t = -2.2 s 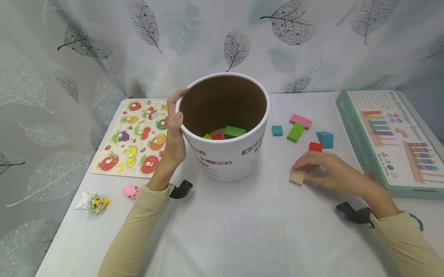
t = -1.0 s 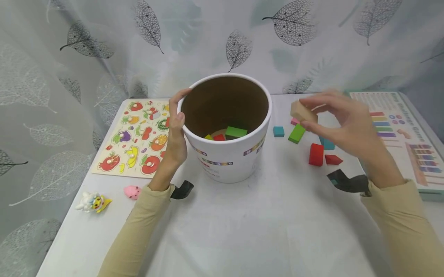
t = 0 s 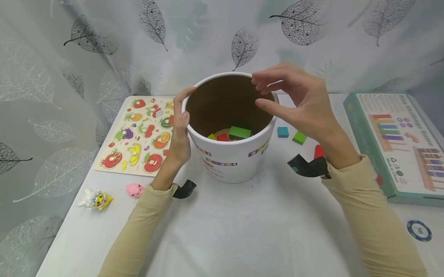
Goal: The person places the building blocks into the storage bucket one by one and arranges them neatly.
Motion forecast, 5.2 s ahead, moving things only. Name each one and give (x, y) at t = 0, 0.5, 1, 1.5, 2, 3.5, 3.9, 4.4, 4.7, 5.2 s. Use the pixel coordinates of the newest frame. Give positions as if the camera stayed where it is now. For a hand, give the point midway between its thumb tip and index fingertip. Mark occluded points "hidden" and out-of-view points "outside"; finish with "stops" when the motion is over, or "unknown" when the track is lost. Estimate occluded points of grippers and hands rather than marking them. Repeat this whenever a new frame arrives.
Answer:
red rectangular block: (318, 152) (318, 152) (321, 156) (310, 157) (314, 143) (225, 138) stops
right hand: (261, 91) (310, 110) (324, 154) (309, 160) (314, 144) (290, 85) (306, 102) (301, 124) (299, 131) (295, 140)

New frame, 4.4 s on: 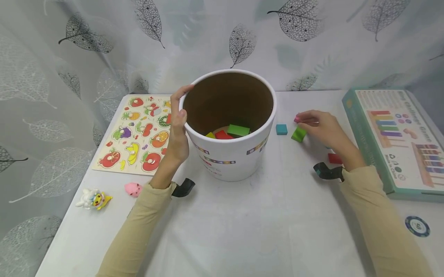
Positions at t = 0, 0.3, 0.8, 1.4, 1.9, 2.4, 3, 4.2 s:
green rectangular block: (299, 134) (303, 141) (298, 143) (300, 142) (304, 94) (249, 81) hidden hidden
right hand: (300, 121) (298, 129) (294, 137) (301, 143) (305, 96) (256, 80) (257, 79) (303, 116)

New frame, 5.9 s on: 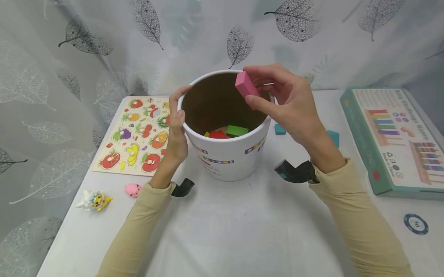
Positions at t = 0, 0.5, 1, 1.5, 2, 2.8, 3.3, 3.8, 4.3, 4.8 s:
pink rectangular block: (247, 87) (243, 130) stops
red triangular block: (331, 155) (331, 155) (331, 155) (331, 155) (314, 158) (326, 157) (327, 126) (271, 81) (245, 87) hidden
right hand: (250, 86) (254, 81) (312, 77) (331, 138) (315, 155) (324, 159) (324, 126) (272, 87) (251, 91) (276, 80)

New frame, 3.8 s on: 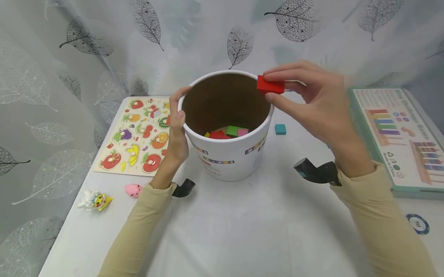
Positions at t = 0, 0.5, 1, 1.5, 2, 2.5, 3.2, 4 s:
red triangular block: (271, 85) (245, 90) hidden hidden hidden hidden hidden hidden
teal triangular block: (331, 138) (331, 138) (331, 138) (331, 138) (329, 138) (314, 135) (315, 123) (248, 79)
right hand: (272, 88) (251, 92) (276, 81) (332, 94) (329, 130) (314, 134) (316, 123) (256, 81)

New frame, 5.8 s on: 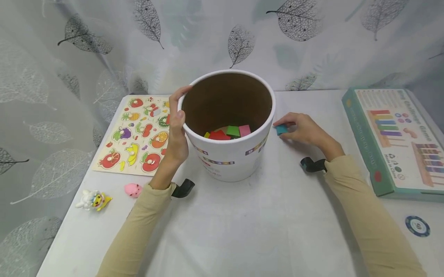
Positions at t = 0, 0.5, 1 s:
small teal cube: (282, 130) (290, 112) (265, 82)
right hand: (280, 131) (288, 112) (268, 83)

